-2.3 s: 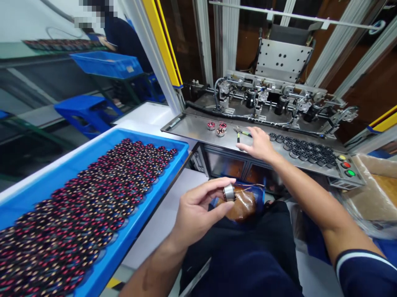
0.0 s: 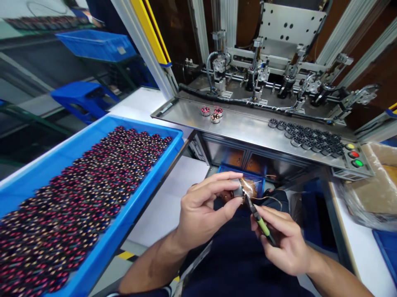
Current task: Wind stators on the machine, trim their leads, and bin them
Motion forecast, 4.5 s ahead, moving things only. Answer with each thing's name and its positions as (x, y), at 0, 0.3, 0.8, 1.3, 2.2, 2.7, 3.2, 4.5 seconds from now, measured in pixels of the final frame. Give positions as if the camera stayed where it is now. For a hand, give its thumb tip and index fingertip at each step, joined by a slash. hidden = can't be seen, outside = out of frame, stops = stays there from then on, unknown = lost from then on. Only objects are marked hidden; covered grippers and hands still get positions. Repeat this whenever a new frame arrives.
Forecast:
copper-wound stator: (237, 189) (240, 192) (243, 197) (245, 202) (245, 197) (247, 196) (244, 197) (209, 190)
green and black wire cutters: (260, 221) (263, 221) (266, 216) (264, 220) (280, 222) (274, 232) (270, 228) (274, 211)
left hand: (240, 199)/(242, 188) (241, 204)/(247, 192) (244, 208)/(249, 189) (244, 217)/(247, 195) (239, 203)/(247, 189) (237, 199)/(253, 195) (235, 201)/(244, 197) (200, 204)/(212, 171)
right hand: (262, 238)/(253, 207) (266, 244)/(257, 205) (268, 233)/(258, 201) (268, 233)/(256, 200) (285, 243)/(277, 207) (285, 265)/(278, 219) (280, 260)/(272, 214) (274, 229)/(268, 200)

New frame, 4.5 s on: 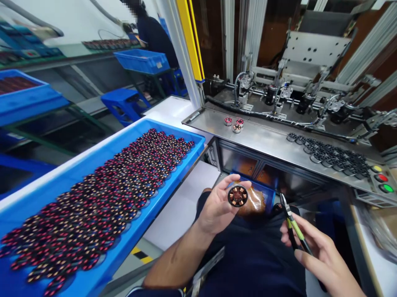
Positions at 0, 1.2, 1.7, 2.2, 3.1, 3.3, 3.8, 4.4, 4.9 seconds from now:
copper-wound stator: (238, 196) (98, 246) (74, 281) (75, 271) hidden hidden hidden hidden hidden
green and black wire cutters: (293, 227) hidden hidden hidden (262, 137) (262, 137) (274, 139) stops
red-wound stator: (228, 121) (228, 121) (228, 121) (228, 121) (228, 121) (229, 121) (242, 167) (281, 208) (275, 188)
left hand: (231, 208)/(238, 178) (107, 250)/(92, 236) (73, 294)/(87, 271) (76, 279)/(82, 263) (234, 119)/(233, 115) (236, 116)/(233, 111) (247, 173)/(229, 135) (281, 224)/(271, 173) (274, 202)/(269, 161)

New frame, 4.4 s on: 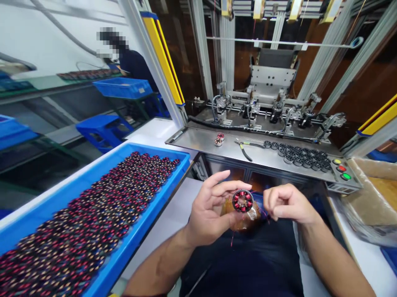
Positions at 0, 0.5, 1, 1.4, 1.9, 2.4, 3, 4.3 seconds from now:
red-wound stator: (243, 201) (240, 187) (247, 202) (251, 194) (250, 201) (251, 202) (248, 201) (247, 198)
left hand: (245, 215)/(229, 174) (243, 199)/(230, 165) (254, 217)/(242, 175) (253, 206)/(252, 183) (255, 212)/(251, 189) (254, 212)/(255, 191) (249, 211)/(253, 189) (254, 210)/(252, 187)
right hand: (269, 221)/(271, 218) (246, 227)/(244, 227) (255, 200)/(261, 214) (254, 207)/(261, 221) (261, 204)/(263, 213) (260, 201)/(261, 206) (256, 200)/(258, 199) (257, 202)/(259, 208)

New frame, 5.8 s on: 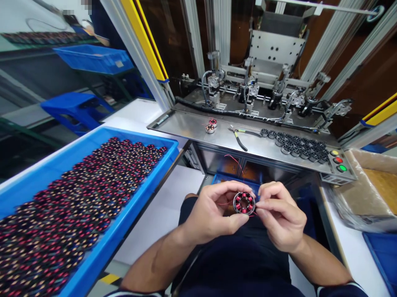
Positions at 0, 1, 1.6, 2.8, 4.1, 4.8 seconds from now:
red-wound stator: (244, 204) (254, 207) (259, 201) (253, 189) (261, 203) (255, 203)
left hand: (251, 220)/(251, 194) (262, 225)/(261, 198) (270, 217)/(259, 189) (253, 203)/(254, 183) (265, 218)/(260, 195) (260, 218)/(256, 193)
right hand: (257, 209)/(254, 209) (259, 231)/(254, 219) (273, 208)/(270, 208) (270, 191)/(266, 198) (264, 192)/(262, 205) (260, 193)/(259, 208)

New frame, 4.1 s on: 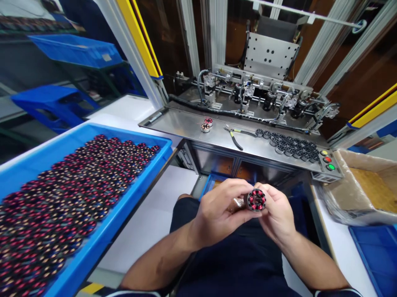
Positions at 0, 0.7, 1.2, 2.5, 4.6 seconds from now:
red-wound stator: (256, 200) (250, 199) (252, 203) (256, 202) (230, 196)
left hand: (260, 214)/(256, 191) (255, 213)/(252, 189) (254, 216)/(254, 193) (252, 209)/(258, 197) (219, 221)/(222, 182)
right hand: (260, 188)/(257, 202) (256, 190)/(254, 204) (259, 192)/(256, 206) (271, 201)/(267, 205) (263, 193)/(260, 198)

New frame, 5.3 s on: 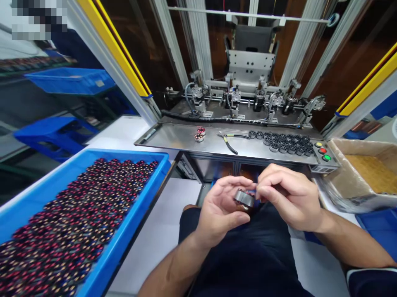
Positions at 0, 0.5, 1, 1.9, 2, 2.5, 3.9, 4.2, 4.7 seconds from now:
red-wound stator: (245, 199) (240, 186) (239, 188) (247, 196) (248, 196) (245, 207) (242, 198) (235, 197) (188, 195)
left hand: (249, 219)/(239, 186) (243, 201)/(237, 185) (240, 206)/(236, 187) (255, 201)/(251, 186) (252, 199)/(250, 187) (248, 219)/(249, 197) (247, 212)/(240, 188) (239, 209)/(232, 190) (195, 203)/(183, 189)
right hand: (261, 188)/(260, 200) (258, 191)/(260, 206) (263, 191)/(246, 206) (273, 209)/(274, 192) (262, 207)/(267, 200) (258, 192)/(258, 201) (257, 196)/(256, 204) (257, 191)/(258, 198) (222, 147)/(228, 135)

